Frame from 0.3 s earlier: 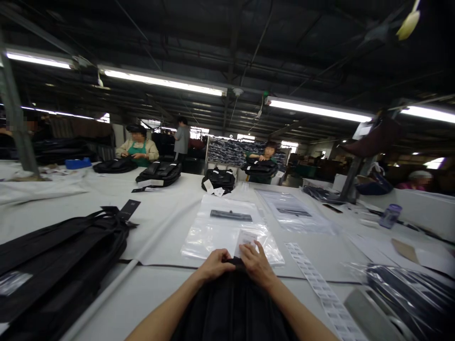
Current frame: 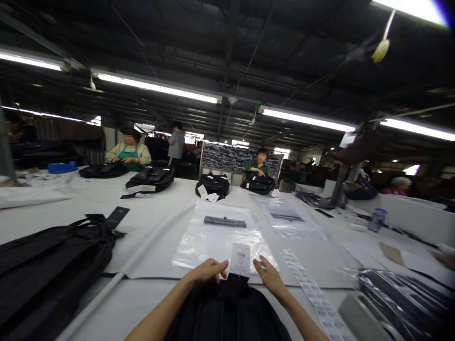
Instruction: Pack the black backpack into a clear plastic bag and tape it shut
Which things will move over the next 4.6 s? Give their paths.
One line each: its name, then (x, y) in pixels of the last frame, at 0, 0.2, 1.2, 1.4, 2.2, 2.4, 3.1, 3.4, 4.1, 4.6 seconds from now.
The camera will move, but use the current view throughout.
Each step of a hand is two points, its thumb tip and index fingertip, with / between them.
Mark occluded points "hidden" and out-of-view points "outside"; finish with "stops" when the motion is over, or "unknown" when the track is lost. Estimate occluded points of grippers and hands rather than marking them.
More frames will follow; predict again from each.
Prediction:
black backpack: (227, 317) (227, 317) (227, 317) (227, 317) outside outside outside outside outside outside
white and black hang tags: (240, 260) (242, 264) (247, 275) (241, 291) (233, 330) (238, 331) (231, 315) (231, 319) (228, 324) outside
left hand: (230, 265)/(226, 278) (243, 274)/(235, 280) (234, 254)/(235, 273) (240, 277)/(239, 284) (228, 329)/(230, 303) (236, 334)/(234, 298) (228, 288)/(222, 292) (231, 290)/(227, 296) (224, 313)/(227, 301) (245, 317)/(242, 316)
right hand: (252, 261)/(251, 262) (246, 255)/(248, 279) (252, 274)/(252, 275) (254, 281)/(251, 283) (260, 309)/(247, 315) (259, 309)/(250, 314) (246, 330)/(234, 290) outside/(233, 295) (256, 318)/(256, 310) (255, 317)/(249, 312)

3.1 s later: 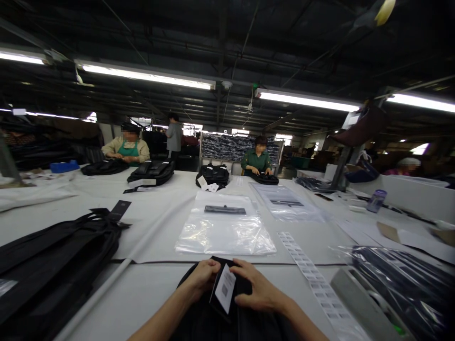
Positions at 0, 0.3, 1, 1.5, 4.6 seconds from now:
black backpack: (226, 320) (225, 323) (227, 323) (226, 329) (221, 274)
white and black hang tags: (224, 289) (224, 292) (224, 297) (236, 314) hidden
left hand: (225, 268)/(219, 271) (227, 269)/(224, 274) (222, 288)/(225, 279) (242, 291)/(239, 291) (219, 241)/(221, 232)
right hand: (241, 301)/(230, 269) (229, 311)/(229, 273) (250, 291)/(251, 285) (248, 291)/(244, 286) (265, 235)/(269, 234)

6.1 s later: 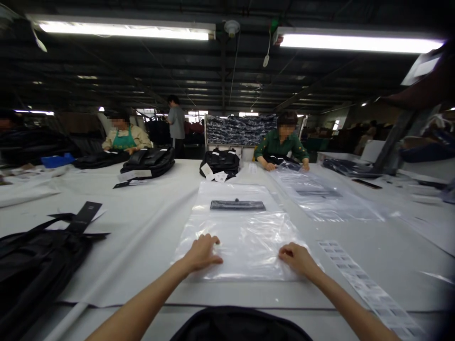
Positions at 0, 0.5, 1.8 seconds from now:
left hand: (218, 254)/(216, 244) (217, 228)/(215, 239) (192, 228)/(190, 232)
right hand: (282, 253)/(282, 256) (274, 238)/(278, 246) (306, 246)/(309, 242)

